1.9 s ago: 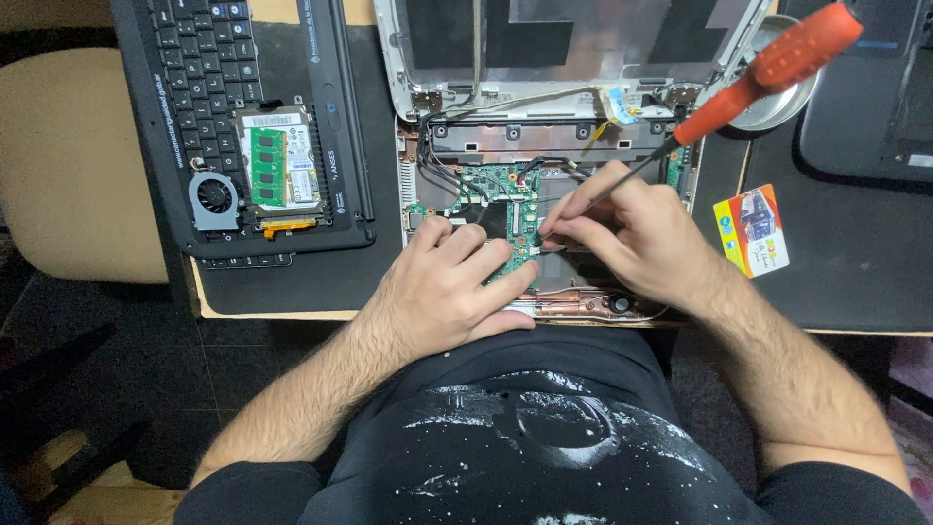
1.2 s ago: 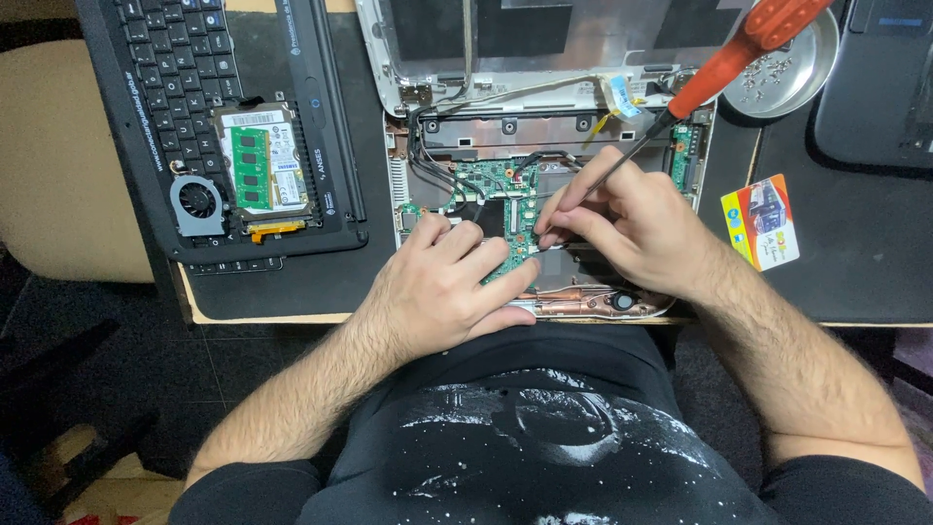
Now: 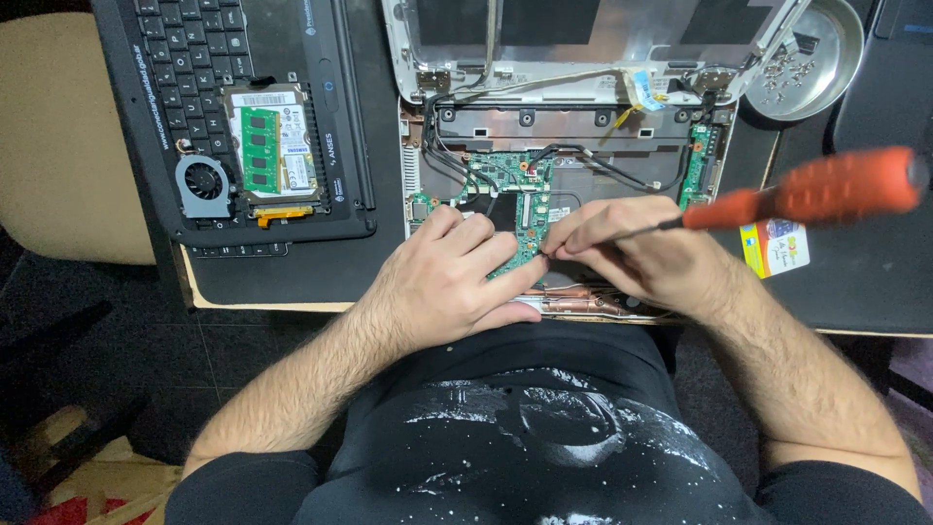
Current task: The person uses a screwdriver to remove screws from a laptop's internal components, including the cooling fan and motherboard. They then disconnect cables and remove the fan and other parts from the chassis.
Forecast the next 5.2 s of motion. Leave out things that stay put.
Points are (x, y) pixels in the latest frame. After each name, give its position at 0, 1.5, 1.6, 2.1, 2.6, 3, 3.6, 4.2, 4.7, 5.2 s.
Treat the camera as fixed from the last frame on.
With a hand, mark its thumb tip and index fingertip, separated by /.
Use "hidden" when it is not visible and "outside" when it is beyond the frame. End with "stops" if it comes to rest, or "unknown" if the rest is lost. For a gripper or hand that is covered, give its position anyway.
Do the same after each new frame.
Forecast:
orange-handled screwdriver: (697, 219) (814, 191) (858, 199) (925, 244) (929, 258) (924, 249) (916, 242) (900, 246) (891, 237) outside
white flat ribbon cable: (579, 248) (579, 248) (579, 248) (634, 247) hidden hidden hidden hidden outside (868, 35)
left hand: (548, 316)/(531, 262) (553, 285)/(532, 259) (555, 247)/(536, 245) (557, 217)/(548, 259) (614, 242)/(599, 246) (615, 238)/(608, 238) (626, 240)/(602, 244) (826, 158)/(801, 165) outside/(883, 4) (639, 208)/(622, 201)
right hand: (564, 260)/(573, 246) (622, 229)/(644, 221) (656, 226)/(694, 223) (726, 237)/(759, 245) (719, 241)/(749, 241) (718, 236)/(747, 235) (712, 232)/(737, 234) (705, 241)/(734, 244) (710, 246)/(739, 249) (777, 247)/(804, 250)

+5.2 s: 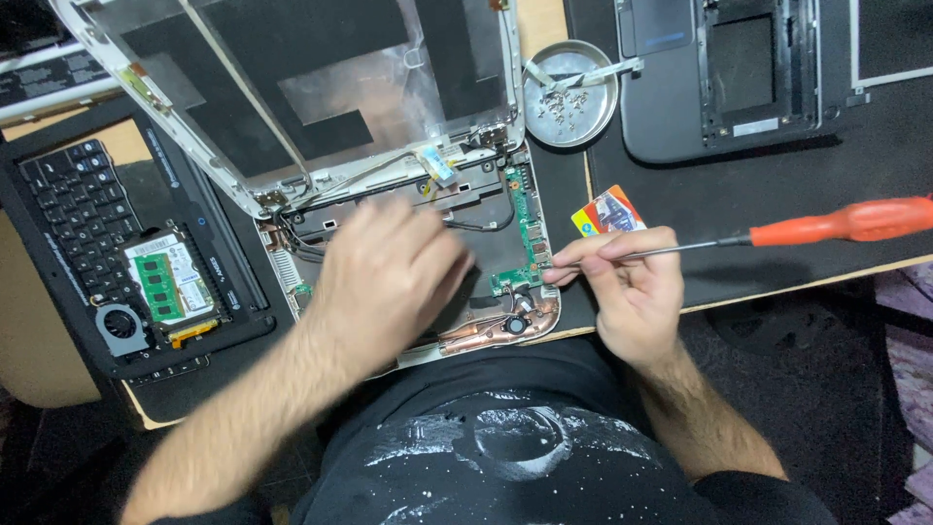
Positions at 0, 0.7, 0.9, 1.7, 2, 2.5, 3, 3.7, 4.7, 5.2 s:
orange-handled screwdriver: (741, 239) (684, 227) (679, 225) (679, 223) (678, 223) (682, 221) (702, 245) (671, 262) (669, 241) (701, 267)
left hand: (469, 254)/(452, 253) (493, 274)/(481, 282) (500, 273)/(487, 280) (502, 272)/(490, 272) (503, 271)/(490, 272) (513, 280)/(496, 278) (492, 297)/(477, 285) (494, 286)/(482, 291) (495, 288)/(482, 295) (497, 298)/(494, 287)
right hand: (593, 256)/(612, 254) (558, 264)/(587, 248) (553, 263)/(584, 249) (554, 258)/(584, 246) (557, 256)/(583, 246) (559, 255)/(588, 245) (574, 265)/(603, 257) (543, 276)/(573, 268) (549, 269)/(578, 260) (574, 277)/(603, 270)

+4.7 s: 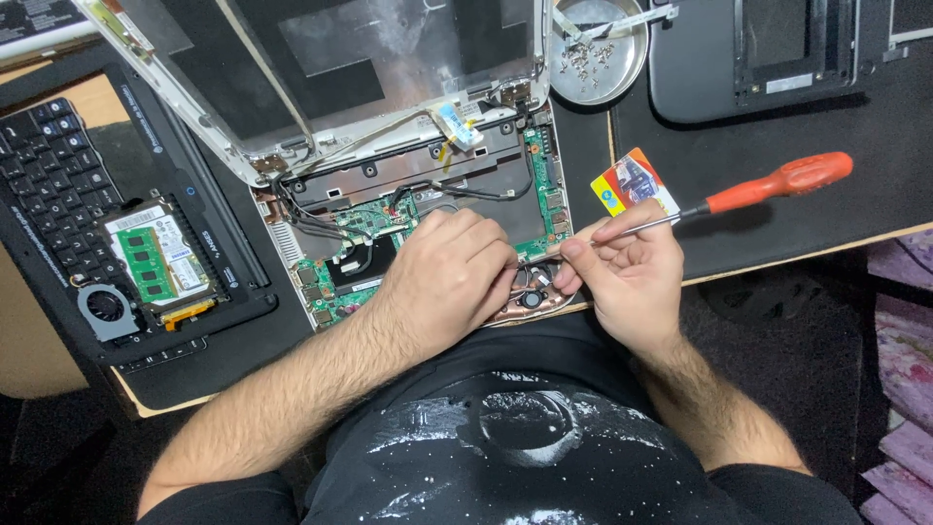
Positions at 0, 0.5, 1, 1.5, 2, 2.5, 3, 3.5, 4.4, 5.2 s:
orange-handled screwdriver: (698, 209) (733, 235) (727, 233) (725, 233) (742, 229) (727, 196) (723, 193) (732, 194) (636, 266) (530, 210)
left hand: (515, 260)/(500, 268) (516, 271)/(513, 259) (514, 261)/(496, 273) (509, 255)/(482, 267) (529, 260)/(522, 254) (536, 256)/(530, 258) (537, 253)/(531, 254) (541, 256)/(533, 260) (392, 326)/(378, 325) (405, 315)/(396, 320)
right hand: (569, 240)/(600, 231) (596, 248)/(627, 241) (591, 248)/(622, 240) (589, 248)/(620, 241) (606, 236)/(635, 233) (605, 228)/(628, 221) (599, 228)/(624, 219) (610, 228)/(635, 221) (512, 300)/(535, 292) (446, 285)/(454, 266)

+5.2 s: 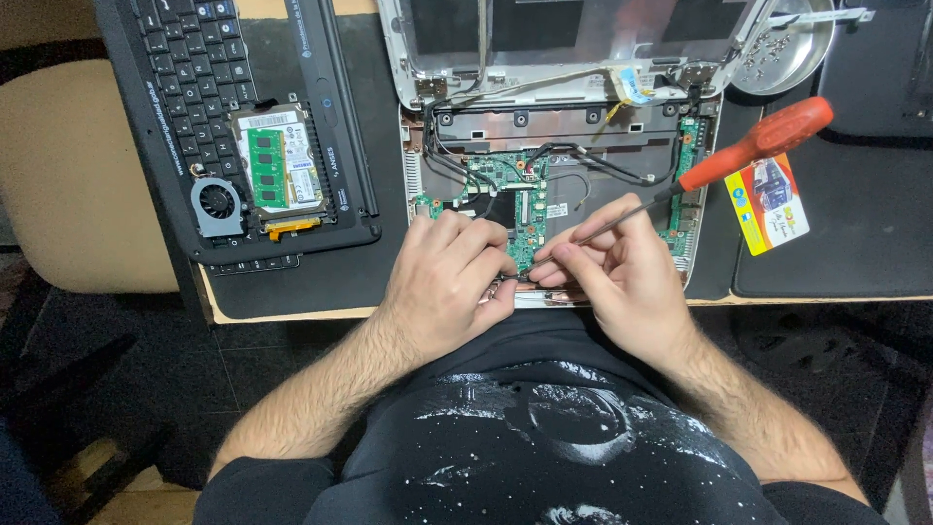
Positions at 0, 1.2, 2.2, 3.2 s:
orange-handled screwdriver: (678, 185) (675, 180) outside (929, 240)
left hand: (513, 270)/(504, 273) (517, 265)/(505, 270) (524, 261)/(531, 274) (537, 270)/(530, 267)
right hand: (562, 248)/(575, 231) (561, 245)/(573, 231) (766, 233)/(797, 242) (765, 220)/(786, 231)

